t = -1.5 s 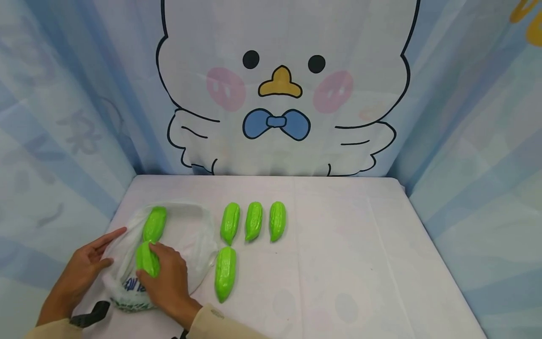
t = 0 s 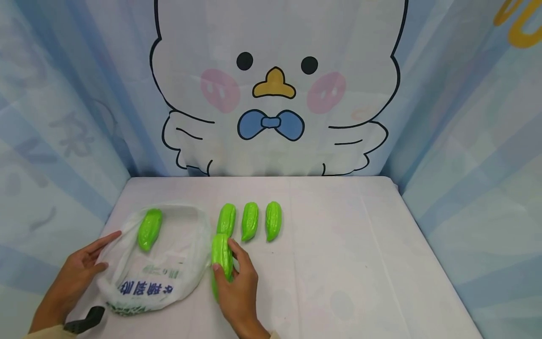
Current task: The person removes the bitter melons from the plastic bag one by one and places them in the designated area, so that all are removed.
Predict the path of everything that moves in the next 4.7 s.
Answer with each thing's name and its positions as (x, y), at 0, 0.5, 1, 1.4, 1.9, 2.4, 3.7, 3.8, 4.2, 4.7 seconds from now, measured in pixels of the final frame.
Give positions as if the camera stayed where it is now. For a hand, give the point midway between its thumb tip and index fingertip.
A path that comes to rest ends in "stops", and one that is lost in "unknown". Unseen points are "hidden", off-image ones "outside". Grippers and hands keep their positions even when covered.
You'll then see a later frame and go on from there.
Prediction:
green bitter melon: (222, 258) (246, 262) (249, 267) stops
right hand: (224, 249) (249, 253) (251, 258) (251, 258) (242, 250) (207, 244) (152, 226) (151, 225) (147, 226) (146, 225)

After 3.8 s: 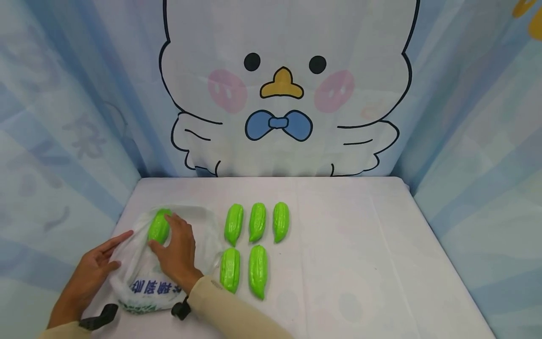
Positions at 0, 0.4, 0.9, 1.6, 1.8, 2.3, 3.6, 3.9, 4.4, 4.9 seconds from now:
green bitter melon: (159, 228) (158, 228) (158, 229) (164, 229) (164, 231) (178, 236) (248, 248) (264, 253) (282, 261) (282, 269)
right hand: (161, 225) (157, 226) (156, 225) (166, 223) (165, 226) (177, 231) (248, 243) (265, 247) (283, 255) (283, 263)

